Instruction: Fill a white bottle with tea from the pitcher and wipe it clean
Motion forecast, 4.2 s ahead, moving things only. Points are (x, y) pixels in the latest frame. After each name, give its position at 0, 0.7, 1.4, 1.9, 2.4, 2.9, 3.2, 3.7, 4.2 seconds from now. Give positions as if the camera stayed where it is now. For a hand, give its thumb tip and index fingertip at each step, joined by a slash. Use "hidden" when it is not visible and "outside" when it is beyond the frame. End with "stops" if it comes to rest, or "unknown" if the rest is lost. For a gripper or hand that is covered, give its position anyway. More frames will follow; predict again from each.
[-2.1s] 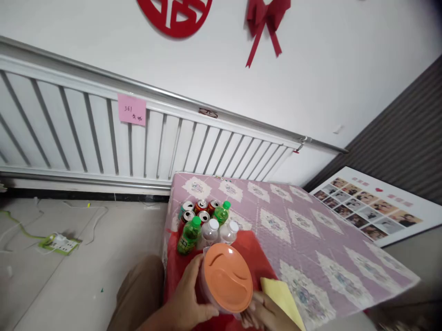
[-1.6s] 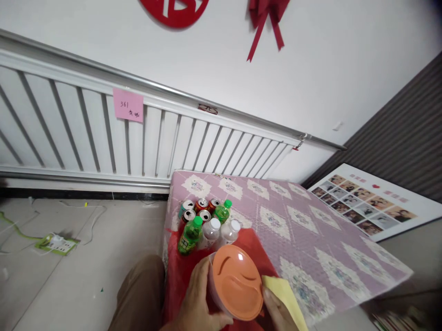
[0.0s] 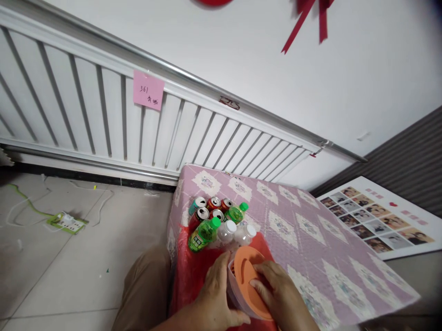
clear pitcher with orange lid: (249, 284) (248, 284) (248, 284) (245, 284) (241, 284) (251, 291) (247, 289) (234, 279) (248, 291)
left hand: (243, 325)/(229, 254) (241, 324)/(229, 255) (239, 321)/(229, 255) (234, 316)/(226, 255) (228, 309)/(224, 255) (243, 295)/(235, 250) (239, 288)/(233, 252) unknown
right hand: (253, 275)/(251, 273) (254, 277)/(251, 273) (254, 278)/(250, 274) (253, 280)/(249, 274) (252, 285)/(249, 272) (292, 305)/(279, 283) (279, 297)/(268, 278) (275, 300)/(270, 281) (282, 296)/(270, 276)

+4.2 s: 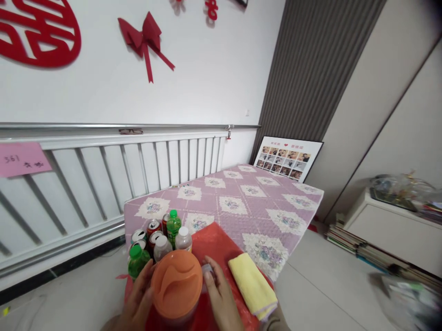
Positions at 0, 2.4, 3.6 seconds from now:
left hand: (157, 287)/(153, 260) (175, 320)/(163, 271) (169, 311)/(159, 273)
right hand: (206, 269)/(204, 258) (194, 278)/(196, 257) (207, 272)/(202, 265)

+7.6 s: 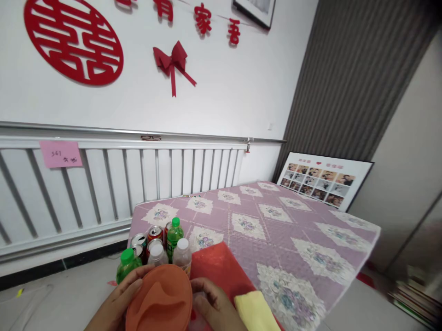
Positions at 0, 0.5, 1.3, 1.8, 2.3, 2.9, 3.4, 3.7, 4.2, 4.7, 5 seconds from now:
clear pitcher with orange lid: (160, 302) (160, 313) (154, 316) (153, 309) (197, 282) (213, 274) (207, 273) (207, 273) (207, 277) stops
left hand: (144, 275)/(154, 269) outside/(138, 291) outside/(137, 295) outside/(130, 284) (206, 319)/(174, 258) (221, 293)/(198, 254) unknown
right hand: (191, 298)/(184, 290) (204, 300)/(197, 299) (197, 320)/(193, 326) (201, 305)/(198, 315) (235, 277)/(228, 277) (242, 261)/(237, 264) (234, 262)/(231, 267) (234, 263)/(231, 269) (255, 269)/(252, 268) outside outside

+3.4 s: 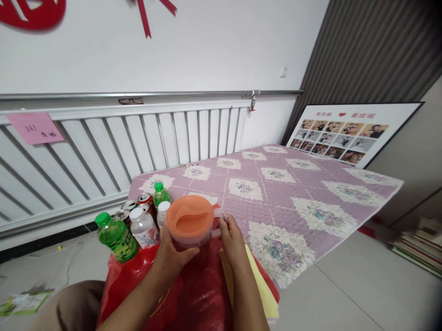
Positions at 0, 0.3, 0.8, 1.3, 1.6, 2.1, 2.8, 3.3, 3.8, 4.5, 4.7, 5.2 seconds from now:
folded yellow cloth: (260, 284) (260, 284) (260, 284) (260, 284) (260, 284) (260, 284) (221, 285) (211, 296) (185, 321) (275, 279) (250, 261) (221, 272)
right hand: (220, 219)/(217, 223) (220, 220)/(217, 225) (241, 224)/(240, 224) (174, 299)/(184, 276) (166, 305)/(178, 278) (194, 300)/(202, 277) (236, 288)/(235, 258) (243, 310)/(231, 268) (197, 322)/(199, 279) (277, 278)/(274, 260) (253, 262)/(250, 244) (224, 253)/(234, 235)

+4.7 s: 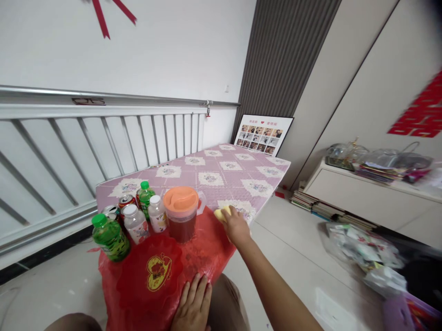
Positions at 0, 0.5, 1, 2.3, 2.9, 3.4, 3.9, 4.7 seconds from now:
folded yellow cloth: (224, 215) (209, 229) (232, 229) (192, 304) (215, 239) (209, 244) stops
left hand: (207, 323)/(210, 285) (205, 320)/(210, 285) (206, 323)/(211, 285) outside unknown
right hand: (225, 220)/(222, 211) (206, 222)/(210, 210) (232, 220)/(235, 210) (191, 282)/(195, 254) (215, 228)/(219, 217) (182, 263)/(182, 246) (178, 269)/(179, 254) (149, 212)/(144, 198)

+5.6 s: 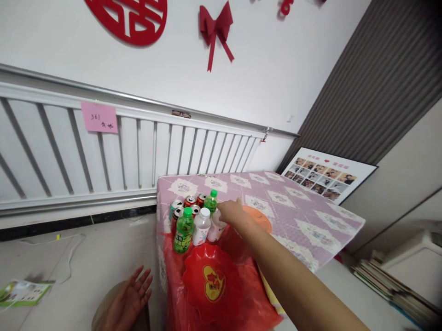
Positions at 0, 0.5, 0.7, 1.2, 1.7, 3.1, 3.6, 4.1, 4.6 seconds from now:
small white bottle: (217, 226) (219, 220) (222, 211) (236, 215) (224, 276) (216, 263) stops
left hand: (140, 280)/(141, 264) (141, 280)/(141, 265) (142, 280)/(142, 265) (140, 281)/(142, 266) (174, 285)/(173, 272) (222, 273)/(215, 245) stops
right hand: (219, 218)/(221, 212) (224, 209)/(225, 203) (233, 203)/(228, 195) (255, 209)/(246, 193) (236, 267)/(230, 255) (220, 255)/(223, 248) (230, 261)/(217, 252) (222, 258)/(222, 249) (221, 254)/(223, 246)

